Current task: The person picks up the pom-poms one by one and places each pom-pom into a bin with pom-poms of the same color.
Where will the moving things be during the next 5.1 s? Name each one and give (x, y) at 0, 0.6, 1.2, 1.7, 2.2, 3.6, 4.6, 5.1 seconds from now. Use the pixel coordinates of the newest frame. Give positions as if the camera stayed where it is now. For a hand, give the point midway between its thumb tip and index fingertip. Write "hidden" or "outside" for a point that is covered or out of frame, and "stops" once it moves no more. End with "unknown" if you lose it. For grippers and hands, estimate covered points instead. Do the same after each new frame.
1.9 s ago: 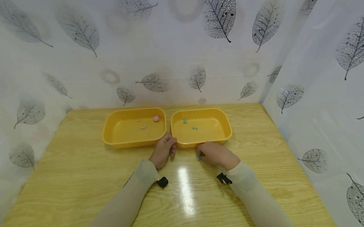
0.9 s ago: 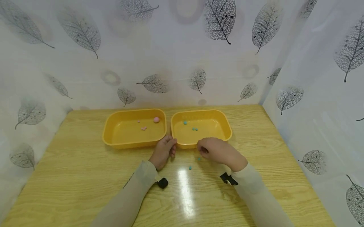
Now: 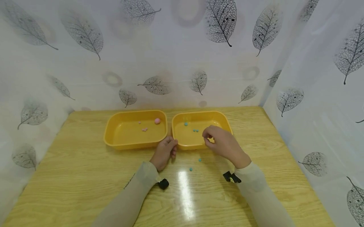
right hand: (204, 139) (207, 133) (206, 121) (206, 121) (205, 123) (195, 153) (190, 171) (194, 170)

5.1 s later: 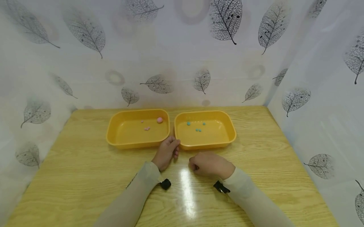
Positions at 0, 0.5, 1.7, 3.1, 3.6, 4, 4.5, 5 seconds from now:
right hand: (196, 171) (195, 170) (211, 133) (202, 120) (203, 123) (203, 126) (206, 127) (211, 133)

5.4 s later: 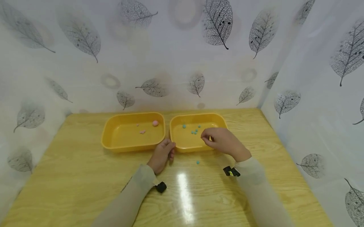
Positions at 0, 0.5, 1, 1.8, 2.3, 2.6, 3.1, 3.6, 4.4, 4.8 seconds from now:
right hand: (202, 139) (200, 142) (198, 156) (199, 163) (198, 164) (198, 164) (196, 165) (196, 157) (204, 134) (203, 136)

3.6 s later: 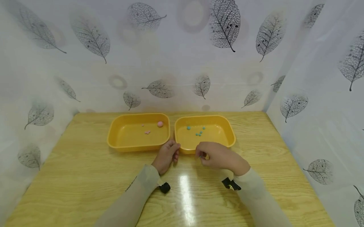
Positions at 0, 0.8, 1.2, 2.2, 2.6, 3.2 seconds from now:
right hand: (200, 158) (209, 136) (208, 138) (203, 115) (196, 124) (197, 130)

